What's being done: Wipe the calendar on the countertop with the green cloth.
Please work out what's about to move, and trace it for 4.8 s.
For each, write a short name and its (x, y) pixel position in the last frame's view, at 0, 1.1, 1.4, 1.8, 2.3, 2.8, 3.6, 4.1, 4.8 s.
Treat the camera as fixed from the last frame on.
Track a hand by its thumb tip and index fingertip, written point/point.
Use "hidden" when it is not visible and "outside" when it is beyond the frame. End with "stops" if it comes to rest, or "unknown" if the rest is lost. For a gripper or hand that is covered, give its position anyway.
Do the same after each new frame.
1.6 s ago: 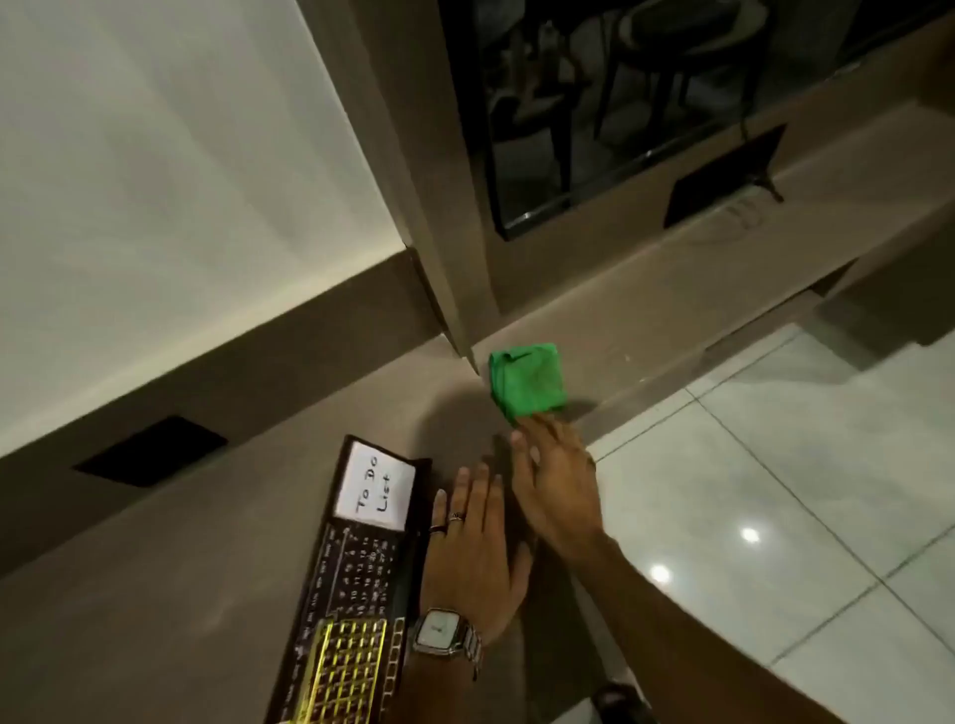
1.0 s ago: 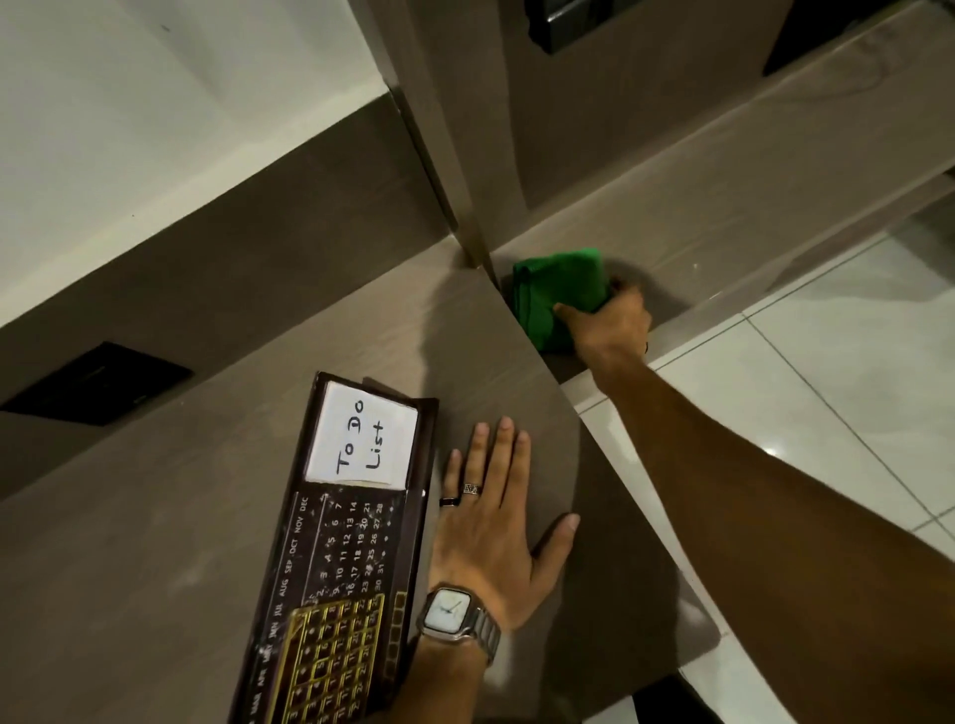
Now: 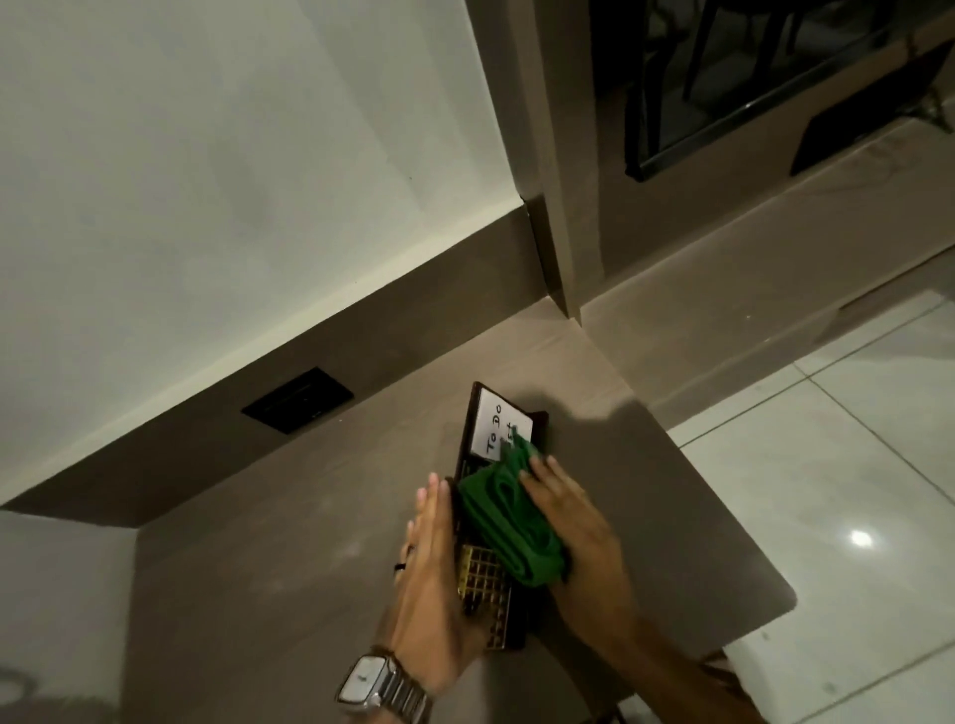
green cloth: (513, 517) (522, 565) (528, 518) (531, 493) (533, 489) (540, 463) (527, 639) (552, 545) (535, 528)
left hand: (497, 606)/(440, 479) (501, 605)/(447, 480) (492, 602)/(441, 479) (489, 589)/(437, 469) (494, 587)/(441, 469) (495, 587)/(442, 471) (501, 585)/(445, 468) (495, 578)/(446, 469) (493, 583)/(446, 469)
right hand: (534, 539)/(528, 467) (523, 595)/(497, 526) (537, 536)/(514, 476) (533, 521)/(517, 468) (538, 518)/(524, 463) (543, 502)/(532, 440) (542, 683)/(510, 626) (553, 524)/(554, 500) (531, 525)/(528, 478)

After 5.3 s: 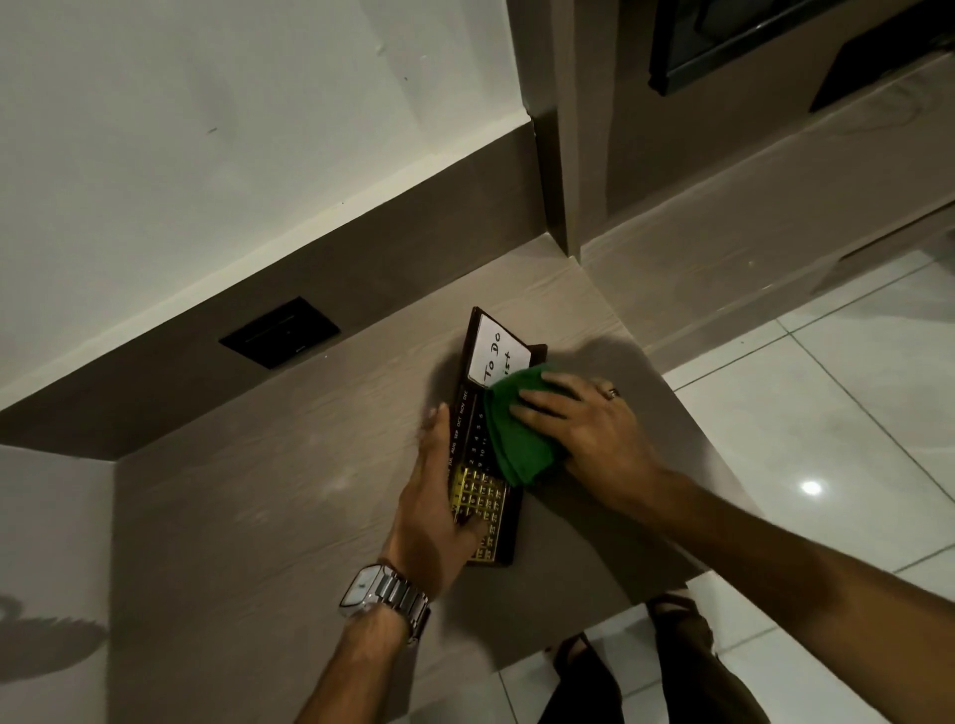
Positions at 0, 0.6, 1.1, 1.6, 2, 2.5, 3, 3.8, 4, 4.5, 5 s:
green cloth: (525, 427) (518, 496) (523, 445) (537, 387) (540, 392) (543, 405) (532, 478) (545, 374) (547, 384) (533, 477) (469, 497)
brown desk calendar with To Do List note: (485, 437) (488, 435) (487, 433) (491, 436) (493, 435) (490, 431) (489, 429) (491, 434) (492, 434) (490, 434) (506, 427)
left hand: (486, 514)/(440, 405) (495, 510)/(441, 403) (487, 512)/(441, 403) (486, 515)/(443, 400) (485, 513)/(444, 404) (487, 514)/(442, 401) (485, 512)/(440, 406) (488, 519)/(446, 398) (486, 511)/(443, 396) (487, 534)/(418, 428) (496, 527)/(488, 496)
right hand: (552, 451)/(514, 409) (540, 537)/(505, 491) (549, 484)/(524, 433) (550, 437)/(528, 374) (561, 434)/(535, 385) (559, 461)/(532, 397) (542, 546)/(515, 471) (560, 411)/(534, 349) (556, 427)/(533, 362) (559, 526)/(541, 452) (510, 555)/(450, 498)

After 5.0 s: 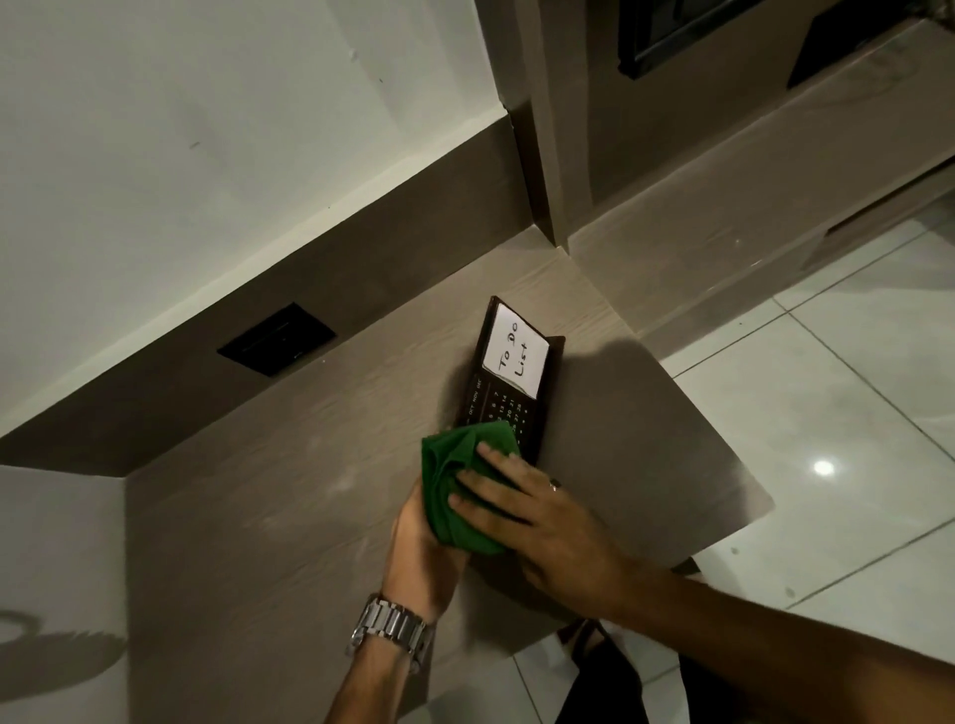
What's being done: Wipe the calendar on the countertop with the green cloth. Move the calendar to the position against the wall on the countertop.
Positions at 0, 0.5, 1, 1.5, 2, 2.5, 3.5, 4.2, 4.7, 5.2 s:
green cloth: (469, 485) (468, 438) (481, 417) (505, 288) (470, 477) (520, 444) (545, 378) (532, 494) (541, 591) (670, 293)
left hand: (497, 512)/(487, 483) (490, 523)/(489, 469) (479, 520)/(468, 435) (476, 520)/(453, 420) (463, 491)/(491, 472) (466, 519)/(444, 417) (473, 518)/(450, 417) (479, 517)/(440, 415) (485, 514)/(435, 409) (663, 407)/(610, 328)
right hand: (513, 540)/(448, 486) (509, 480)/(452, 437) (519, 456)/(465, 411) (528, 324)/(502, 264) (510, 542)/(451, 483) (551, 478)/(511, 454) (545, 436)/(530, 366) (539, 567)/(509, 488) (560, 621)/(525, 586) (685, 329)/(685, 274)

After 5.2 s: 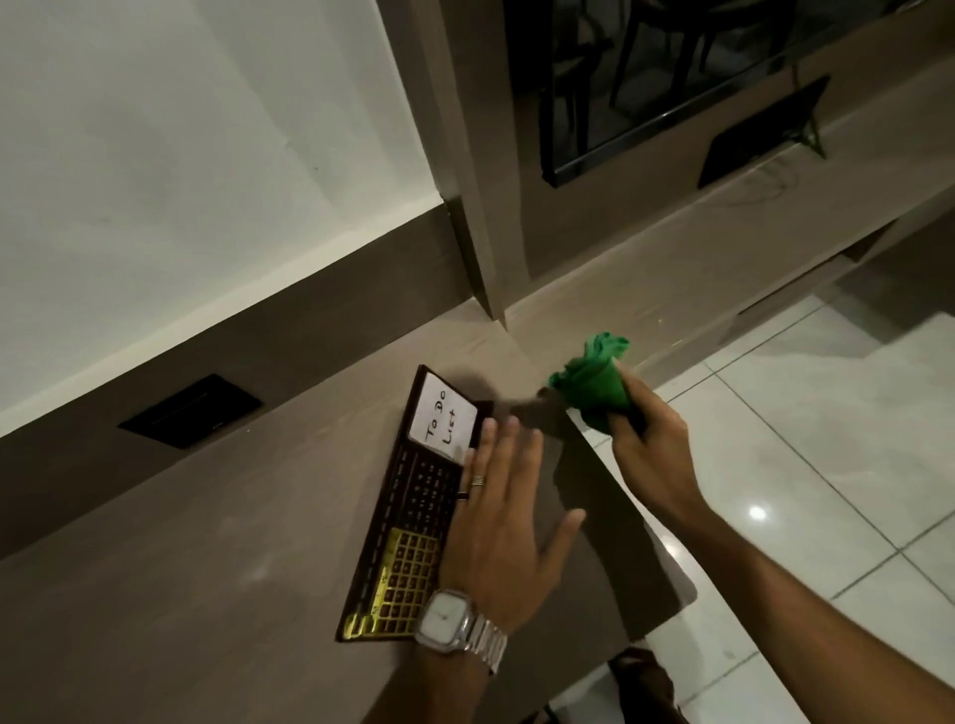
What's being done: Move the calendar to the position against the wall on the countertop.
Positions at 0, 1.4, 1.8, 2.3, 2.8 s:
green cloth: (594, 381) (559, 352) stops
brown desk calendar with To Do List note: (416, 505) (425, 499) (337, 494) (255, 484) (238, 472)
left hand: (583, 505)/(533, 421) (451, 539)/(438, 446) (304, 555)/(223, 522) (226, 551)/(190, 501) (212, 546)/(161, 483)
right hand: (609, 416)/(607, 363) (438, 374)/(431, 380) (438, 392)/(433, 401) (381, 415)/(359, 399) (369, 420)/(341, 390)

